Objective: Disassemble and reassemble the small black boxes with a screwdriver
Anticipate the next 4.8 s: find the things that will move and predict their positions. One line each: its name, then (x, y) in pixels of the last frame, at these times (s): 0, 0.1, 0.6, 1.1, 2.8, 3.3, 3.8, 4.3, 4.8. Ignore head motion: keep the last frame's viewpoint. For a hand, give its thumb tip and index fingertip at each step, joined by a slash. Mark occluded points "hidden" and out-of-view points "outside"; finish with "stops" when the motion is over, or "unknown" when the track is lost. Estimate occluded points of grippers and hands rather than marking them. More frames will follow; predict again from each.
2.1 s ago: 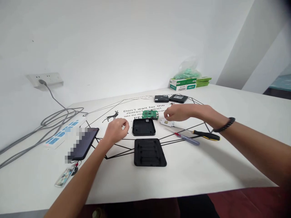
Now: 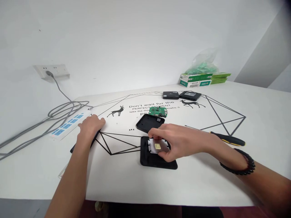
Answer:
black and yellow screwdriver: (223, 137) (223, 137) (223, 137) (223, 137) (223, 137) (223, 137) (219, 137) (196, 116) (165, 122)
clear blue and red screwdriver: (202, 138) (202, 138) (202, 138) (202, 138) (202, 138) (202, 138) (201, 132) (206, 124) (206, 124)
tiny black screw: (130, 130) (130, 130) (130, 130) (130, 130) hidden hidden hidden (139, 117) (140, 115)
left hand: (102, 120)/(100, 123) (104, 113)/(105, 116) (116, 113)/(117, 118) (118, 113)/(120, 116) (131, 128)/(131, 132) (134, 122)/(135, 126) (136, 122)/(137, 125) (140, 117)/(139, 118) (140, 113)/(139, 117)
right hand: (165, 154)/(156, 145) (162, 155)/(154, 147) (162, 157)/(156, 151) (161, 158)/(156, 152) unknown

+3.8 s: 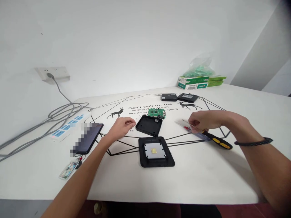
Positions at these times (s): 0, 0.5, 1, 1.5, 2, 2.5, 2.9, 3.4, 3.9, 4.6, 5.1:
black and yellow screwdriver: (213, 137) (192, 117) (162, 123) (160, 121) (160, 121) (158, 120) (160, 111) (159, 122) (143, 128) (139, 132) (136, 131)
clear blue and red screwdriver: (196, 133) (201, 125) stops
tiny black screw: hidden (137, 119) (138, 117) (138, 116) (138, 116) (136, 115) (135, 114) (148, 150) (141, 154) (139, 155) (138, 155)
left hand: (136, 124)/(136, 127) (139, 119)/(138, 119) (139, 115)/(138, 118) (137, 113)/(137, 117) (137, 114)/(137, 117) (136, 112)/(135, 115) (136, 111)/(134, 114) (138, 119)/(138, 123) (136, 120)/(138, 126) (134, 121)/(135, 127) (128, 126)/(133, 126)
right hand: (179, 124)/(190, 119) (173, 108)/(172, 111) (159, 127)/(152, 124) (154, 123)/(162, 129) (154, 123)/(163, 128) (152, 122)/(151, 123) (156, 112)/(156, 111) (156, 121)/(163, 123) (148, 124)/(153, 125) (146, 128)/(147, 131) (144, 131)/(146, 131)

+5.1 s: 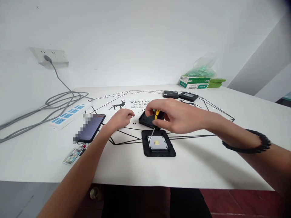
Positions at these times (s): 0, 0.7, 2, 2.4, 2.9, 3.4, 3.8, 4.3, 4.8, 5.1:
black and yellow screwdriver: (156, 118) (156, 120) (153, 120) (163, 124) (155, 118) (160, 119) (155, 118) (170, 99) (169, 103) (169, 104)
tiny black screw: (133, 124) (133, 124) (133, 124) (133, 124) (133, 124) (136, 120) (138, 117) (138, 109) (139, 108) (139, 111)
left hand: (131, 118)/(136, 118) (126, 119)/(132, 119) (85, 128)/(92, 127) (104, 127)/(112, 127) (132, 124)/(133, 123) (134, 123)/(136, 125) (140, 114)/(139, 116) (136, 108)/(135, 109) (137, 106)/(137, 108) (138, 109)/(138, 110)
right hand: (152, 122)/(154, 122) (152, 126)/(152, 123) (148, 126)/(153, 121) (155, 126)/(157, 122) (154, 125)/(153, 121) (155, 127)/(153, 122) (148, 122)/(149, 122) (162, 93)/(171, 99) (162, 98)/(169, 103) (162, 100)/(168, 104)

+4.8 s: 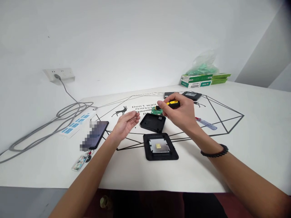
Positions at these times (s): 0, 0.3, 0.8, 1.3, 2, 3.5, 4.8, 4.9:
black and yellow screwdriver: (165, 106) (165, 107) (168, 105) (171, 104) (168, 106) (161, 119) (154, 122) (154, 122)
tiny black screw: (138, 113) (139, 116) (143, 115) (147, 112) (145, 109) (151, 144) stops
left hand: (136, 112)/(136, 113) (138, 114)/(138, 115) (139, 119)/(139, 121) (132, 123)/(133, 125) (93, 136)/(92, 139) (139, 156)/(151, 154) stops
right hand: (157, 102)/(164, 106) (158, 104)/(164, 108) (161, 102)/(167, 106) (165, 100)/(171, 104) (163, 102)/(168, 107) (154, 119)/(162, 121) (151, 125)/(156, 126) (151, 125)/(156, 126)

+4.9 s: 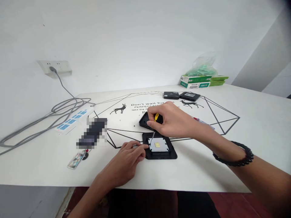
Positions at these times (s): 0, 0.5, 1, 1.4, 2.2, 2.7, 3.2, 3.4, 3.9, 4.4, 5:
black and yellow screwdriver: (156, 121) (151, 122) (153, 121) (153, 124) (153, 122) (153, 122) (166, 105) (164, 105) (159, 108) stops
tiny black screw: (134, 126) (134, 126) (134, 126) (134, 126) (134, 126) (140, 118) (146, 110) (143, 108) (142, 107) (140, 106) (140, 105)
left hand: (137, 156)/(149, 154) (138, 156)/(149, 154) (138, 156)/(147, 158) (138, 156)/(149, 155) (145, 103)/(143, 106) (150, 112)/(148, 114) (143, 108)/(144, 110) (141, 107)/(142, 108) (137, 106)/(138, 105) stops
right hand: (151, 124)/(157, 125) (154, 128)/(152, 126) (149, 127)/(153, 127) (152, 129)/(153, 128) (157, 129)/(155, 130) (151, 126)/(156, 130) (158, 103)/(165, 108) (158, 102)/(162, 108) (155, 105)/(157, 108) stops

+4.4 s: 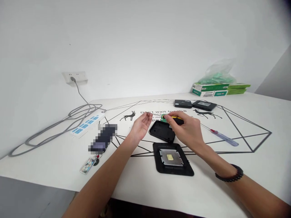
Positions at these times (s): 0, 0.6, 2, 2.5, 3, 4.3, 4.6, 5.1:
black and yellow screwdriver: (170, 117) (171, 118) (190, 111) (193, 130) (189, 130) (183, 127) (184, 130) (184, 130)
tiny black screw: (151, 114) (150, 113) (161, 111) (183, 154) (180, 155) stops
left hand: (146, 113)/(146, 113) (146, 113)/(146, 113) (150, 107)/(154, 112) (171, 139)/(174, 140) (167, 148)/(176, 150) (166, 147)/(177, 151) (165, 148)/(176, 151) (163, 149)/(176, 153)
right hand: (166, 115)/(166, 118) (167, 115)/(167, 117) (185, 107)/(191, 111) (188, 130)/(194, 133) (184, 127)/(188, 130) (182, 130)/(181, 128) (181, 131)/(179, 130) (178, 130)/(179, 129)

